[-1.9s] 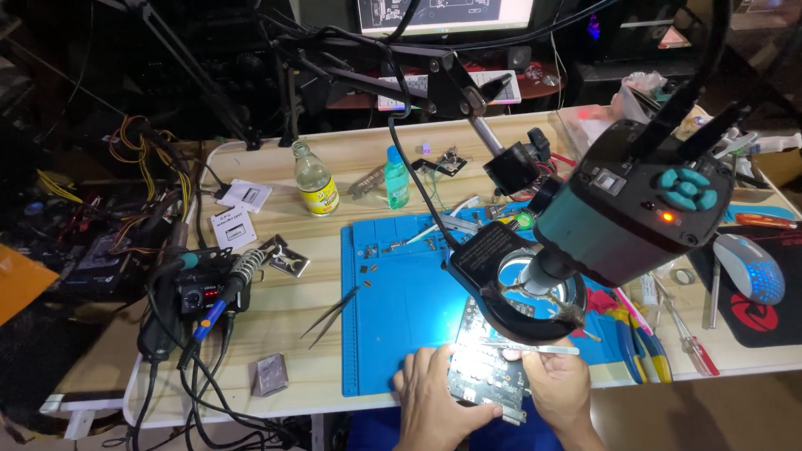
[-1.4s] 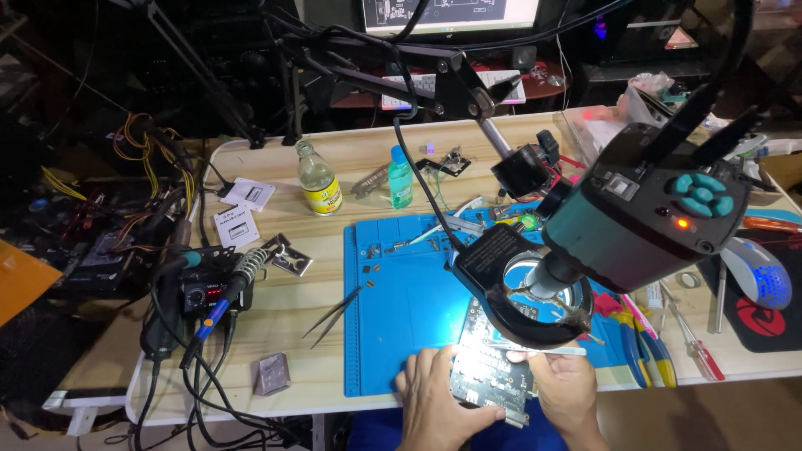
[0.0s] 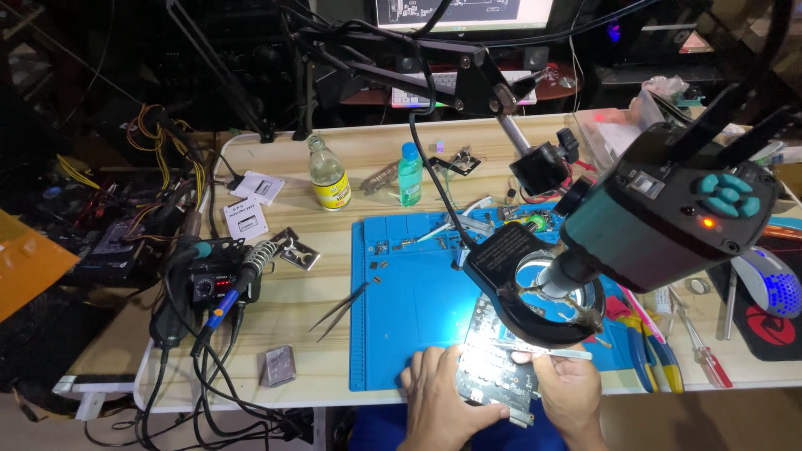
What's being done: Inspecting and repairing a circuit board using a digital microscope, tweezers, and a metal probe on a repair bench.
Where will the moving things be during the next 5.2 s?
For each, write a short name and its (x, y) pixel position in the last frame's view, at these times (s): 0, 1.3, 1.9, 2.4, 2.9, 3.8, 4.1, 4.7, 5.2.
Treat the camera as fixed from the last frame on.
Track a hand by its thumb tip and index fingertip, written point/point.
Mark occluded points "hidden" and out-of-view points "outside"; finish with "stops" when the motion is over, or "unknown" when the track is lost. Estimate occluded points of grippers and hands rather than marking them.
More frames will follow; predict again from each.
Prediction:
thin metal probe tool: (545, 351) (529, 351) (528, 350) (530, 351) (535, 355) (536, 356) (538, 357) (544, 362) (544, 363)
right hand: (538, 349)/(531, 344) (521, 354)/(514, 352) (524, 354)/(513, 350) (521, 354)/(518, 362) (531, 359)/(530, 352) (533, 359)/(524, 351) (535, 359)/(528, 356) (537, 363)/(538, 353) (535, 363)/(540, 356)

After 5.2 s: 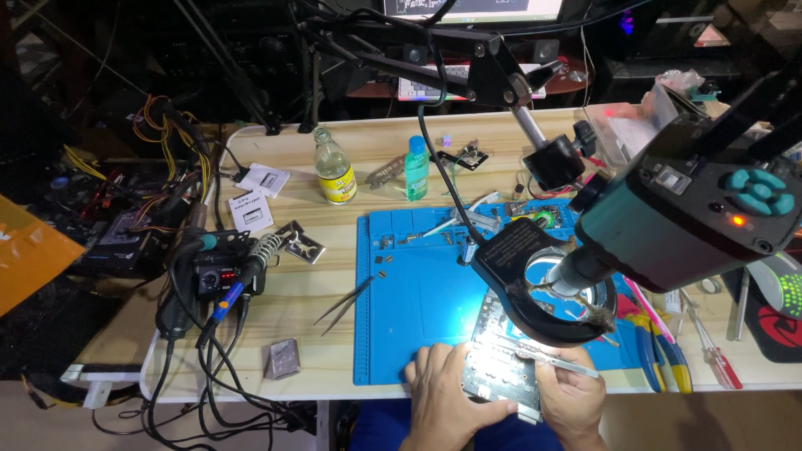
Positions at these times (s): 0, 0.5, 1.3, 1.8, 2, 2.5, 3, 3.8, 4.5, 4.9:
right hand: (541, 359)/(546, 352) (542, 357)/(543, 353) (543, 355)/(531, 352) (544, 349)/(528, 350) (544, 349)/(527, 350) (545, 354)/(531, 349) (545, 354)/(528, 351) (545, 353)/(527, 349) (539, 353)/(538, 347) (537, 354)/(539, 350)

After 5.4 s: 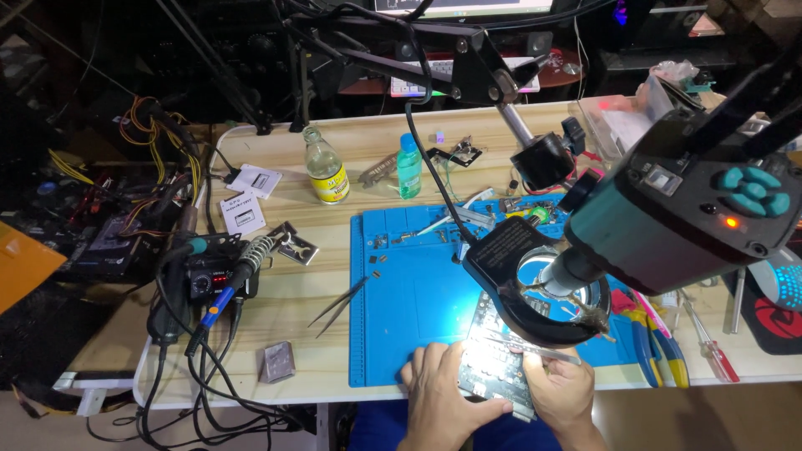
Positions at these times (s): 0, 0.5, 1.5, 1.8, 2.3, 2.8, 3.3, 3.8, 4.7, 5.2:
right hand: (533, 353)/(535, 343) (533, 353)/(532, 343) (532, 353)/(523, 344) (531, 353)/(527, 342) (531, 353)/(521, 345) (530, 352)/(519, 344) (530, 352)/(517, 346) (532, 351)/(531, 371) (530, 351)/(518, 345) (531, 352)/(517, 346)

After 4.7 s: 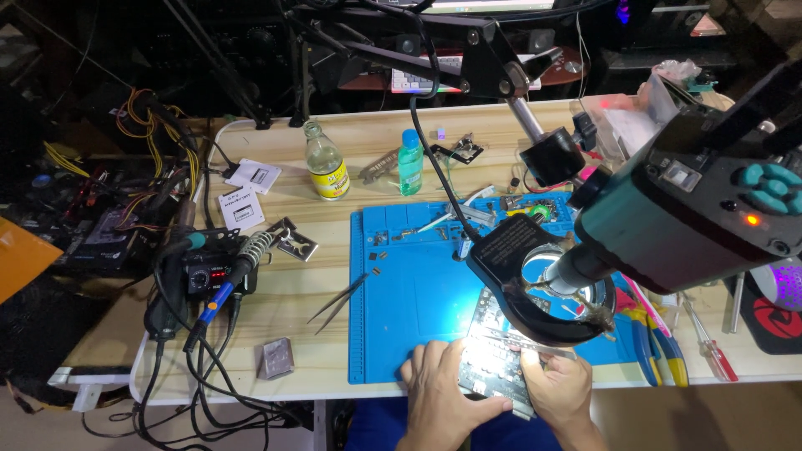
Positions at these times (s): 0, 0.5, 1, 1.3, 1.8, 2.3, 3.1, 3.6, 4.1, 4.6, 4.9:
right hand: (530, 349)/(518, 343) (532, 349)/(517, 344) (531, 350)/(520, 343) (531, 350)/(520, 343) (529, 350)/(524, 342) (531, 350)/(520, 343) (530, 351)/(519, 343) (532, 350)/(518, 343) (531, 350)/(519, 343) (532, 349)/(527, 360) (532, 350)/(519, 344)

